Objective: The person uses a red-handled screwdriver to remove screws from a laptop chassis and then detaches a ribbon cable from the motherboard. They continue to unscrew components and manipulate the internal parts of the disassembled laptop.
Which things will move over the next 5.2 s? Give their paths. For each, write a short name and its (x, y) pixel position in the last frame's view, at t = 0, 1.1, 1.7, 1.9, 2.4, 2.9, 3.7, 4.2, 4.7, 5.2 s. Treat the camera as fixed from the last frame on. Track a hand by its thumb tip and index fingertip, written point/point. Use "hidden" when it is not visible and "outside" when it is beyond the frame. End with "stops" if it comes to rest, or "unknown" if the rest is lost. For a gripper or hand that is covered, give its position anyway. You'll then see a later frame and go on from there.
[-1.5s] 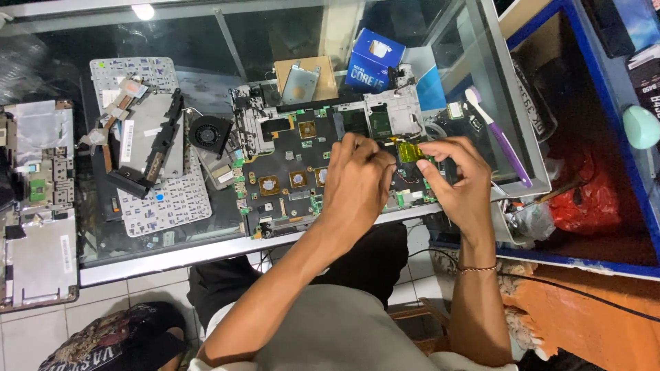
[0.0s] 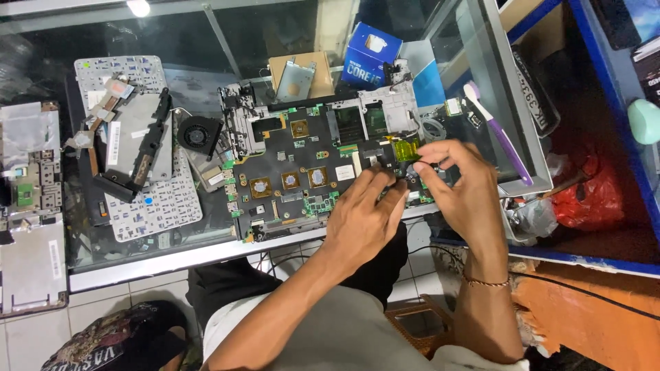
left hand: (399, 195)/(402, 193) (399, 198)/(402, 189) (401, 197)/(402, 187) (401, 198)/(401, 189) (400, 198)/(400, 192) (405, 262)/(406, 252) (265, 230)/(217, 173) (256, 235)/(217, 182) (105, 198)/(72, 175) (81, 122)/(75, 122)
right hand: (416, 165)/(420, 156) (410, 162)/(426, 161) (409, 161)/(424, 161) (415, 156)/(426, 159) (408, 121)/(422, 116) (420, 117)/(432, 113) (484, 150)/(487, 153) (491, 150)/(494, 152) (488, 148)/(488, 152) (485, 147)/(480, 151)

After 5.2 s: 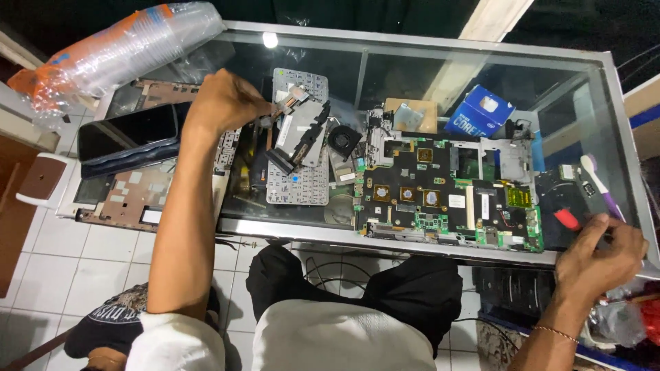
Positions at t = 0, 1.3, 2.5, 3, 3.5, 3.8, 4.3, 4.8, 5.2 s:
red-handled screwdriver: (571, 223) (571, 223) (571, 223) (571, 223) (571, 223) (573, 224) outside (496, 129) (520, 139)
laptop heatsink with copper heat pipe: (278, 111) (390, 129) (419, 144) (419, 144) (414, 146) (412, 145) (411, 144) (407, 135) (418, 127)
left hand: (275, 108)/(270, 107) (387, 123)/(395, 114) (406, 167)/(409, 155) (405, 172)/(410, 156) (404, 167)/(410, 154) (390, 154)/(405, 145) (394, 154)/(407, 145) (404, 134)/(411, 131) (432, 140)/(424, 105)
right hand: (604, 215)/(593, 219) (610, 218)/(596, 218) (629, 216)/(627, 214) (624, 220)/(624, 198) (612, 212)/(617, 195) (575, 226)/(591, 219) outside (460, 139)/(461, 126) (467, 131)/(473, 119)

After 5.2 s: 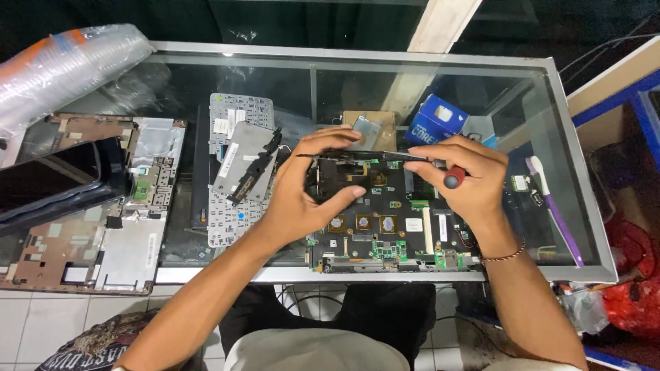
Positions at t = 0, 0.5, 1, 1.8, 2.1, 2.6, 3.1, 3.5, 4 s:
red-handled screwdriver: (452, 176) (438, 184) (502, 133) (436, 181) (438, 179) (518, 153) (432, 165) (426, 172) (418, 175)
laptop heatsink with copper heat pipe: (356, 158) (356, 175) (343, 181) (335, 191) (332, 189) (325, 186) (337, 207) (332, 198) (321, 154)
left hand: (365, 179)/(350, 143) (366, 174)/(363, 164) (356, 179)/(358, 173) (355, 187)/(352, 177) (344, 177)/(349, 175) (342, 176)/(343, 175) (353, 200)/(356, 202) (350, 192)/(353, 184) (356, 179)/(345, 165)
right hand: (408, 159)/(411, 147) (394, 174)/(393, 165) (504, 131)/(478, 142) (413, 183)/(422, 175) (414, 180)/(424, 174) (502, 148)/(505, 146) (392, 189)/(405, 163) (394, 181)/(401, 178) (395, 166)/(418, 190)

